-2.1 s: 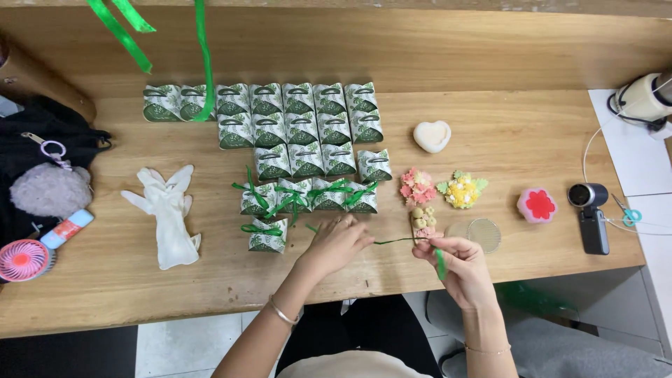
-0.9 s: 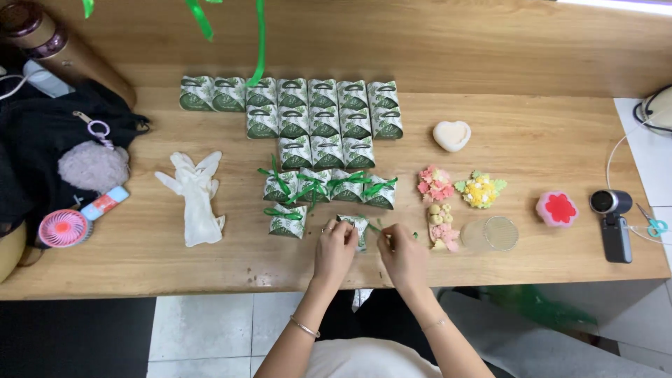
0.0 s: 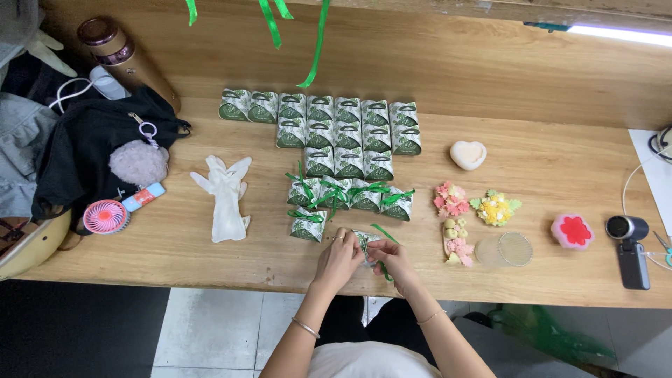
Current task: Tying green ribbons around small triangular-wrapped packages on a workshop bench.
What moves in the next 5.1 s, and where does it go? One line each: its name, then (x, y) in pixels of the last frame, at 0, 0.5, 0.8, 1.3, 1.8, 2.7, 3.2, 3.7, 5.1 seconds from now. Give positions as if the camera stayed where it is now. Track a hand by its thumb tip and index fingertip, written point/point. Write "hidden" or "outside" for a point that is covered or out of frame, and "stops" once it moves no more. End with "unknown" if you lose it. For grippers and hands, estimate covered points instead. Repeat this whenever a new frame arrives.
green satin ribbon: (380, 235) (377, 246) (374, 240) (369, 236) (369, 228) (373, 242) (365, 238) (362, 243) (362, 244)
left hand: (360, 249)/(353, 245) (341, 220)/(342, 222) (359, 233)/(351, 208) (366, 230)/(351, 205) (373, 236)/(371, 231) (369, 242)/(364, 220) (368, 232)/(364, 224) (307, 232)/(297, 229) (350, 247)/(350, 244)
right hand: (373, 251)/(370, 248) (404, 250)/(395, 246) (402, 251)/(391, 237) (394, 229)/(386, 228) (379, 239)/(375, 235) (375, 245)/(373, 237) (379, 242)/(378, 240) (427, 251)/(430, 255) (370, 248)/(374, 243)

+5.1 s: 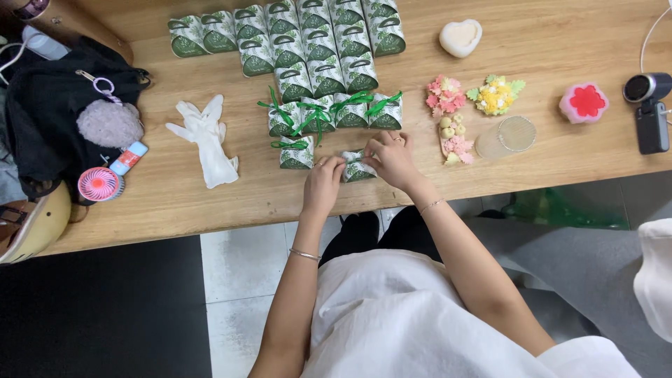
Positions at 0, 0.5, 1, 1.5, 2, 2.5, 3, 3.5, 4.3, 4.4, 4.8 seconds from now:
green and white leaf-print gift box: (358, 167) (360, 165) (360, 170) (359, 172) (359, 174) (361, 177) (359, 175) (360, 172) (361, 170) (363, 169) (430, 80)
green satin ribbon: (356, 160) (354, 157) (358, 154) (358, 158) (357, 158) (359, 162) (356, 167) (359, 165) (358, 164) (360, 168) (437, 71)
left hand: (343, 165)/(343, 161) (343, 157)/(350, 157) (352, 160)/(354, 154) (359, 165)/(352, 160) (356, 161)/(352, 158) (357, 169)/(353, 167) (352, 166)/(352, 166) (343, 165)/(337, 160) (338, 174)/(337, 182) (339, 174)/(339, 182) (345, 175)/(342, 180)
right hand: (365, 162)/(368, 156) (376, 154)/(372, 155) (365, 156)/(360, 151) (364, 160)/(361, 155) (361, 166)/(362, 154) (365, 165)/(369, 153) (361, 171)/(363, 167) (379, 164)/(381, 164) (367, 174)/(369, 158) (372, 172)/(372, 161) (441, 82)/(444, 74)

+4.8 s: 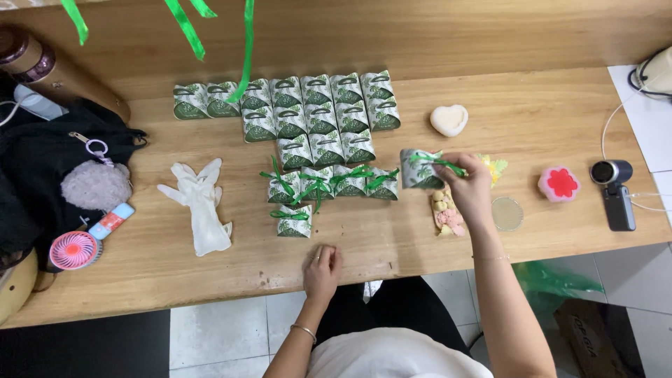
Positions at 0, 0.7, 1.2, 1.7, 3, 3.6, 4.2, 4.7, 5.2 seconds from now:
green and white leaf-print gift box: (422, 169) (390, 150) (393, 170) stops
green satin ribbon: (428, 160) (393, 143) (397, 161) stops
green and white leaf-print gift box: (357, 146) (357, 146) (357, 146) (357, 146) (357, 146) (357, 146) (357, 146) (374, 156) (359, 226)
green satin ribbon: hidden hidden hidden hidden (454, 229) (394, 249) (437, 223) (431, 220) (394, 237)
left hand: (338, 250)/(334, 255) (341, 246)/(336, 251) (286, 145)/(280, 118) outside (440, 247)/(439, 218) (318, 256)/(316, 262) (365, 205)/(356, 209) (373, 149)/(369, 148) (352, 220)/(347, 222)
right hand: (433, 171)/(435, 164) (401, 145)/(405, 120) (310, 20)/outside outside (487, 227)/(473, 235) (478, 252)/(469, 250) (521, 249)/(521, 216) (501, 215)/(490, 214) (423, 230)/(424, 229)

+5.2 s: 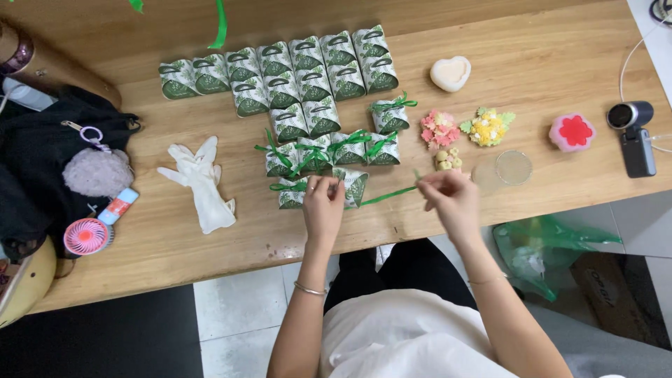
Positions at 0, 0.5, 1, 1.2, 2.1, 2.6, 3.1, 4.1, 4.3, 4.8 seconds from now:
green and white leaf-print gift box: (350, 187) (337, 210) (336, 210) (338, 215) (341, 239) (347, 239) (345, 237) (352, 238) (350, 236) (350, 223)
green satin ribbon: (388, 195) (394, 209) (345, 202) (345, 202) (356, 207) (358, 208) (345, 204) (343, 208) (341, 205) (348, 206)
left hand: (343, 182)/(338, 184) (335, 209)/(336, 198) (316, 204)/(312, 206) (289, 192)/(294, 193) (339, 202)/(336, 188) (355, 200)/(354, 192) (339, 192)/(329, 184) (341, 200)/(335, 196) (336, 199)/(330, 196) (269, 210)/(259, 208)
right hand: (419, 186)/(421, 184) (347, 208)/(344, 204) (360, 206)/(355, 197) (372, 201)/(367, 195) (383, 189)/(379, 184) (362, 188)/(356, 194) (353, 209)/(355, 195) (360, 201)/(361, 192) (358, 204)/(363, 200) (420, 203)/(429, 203)

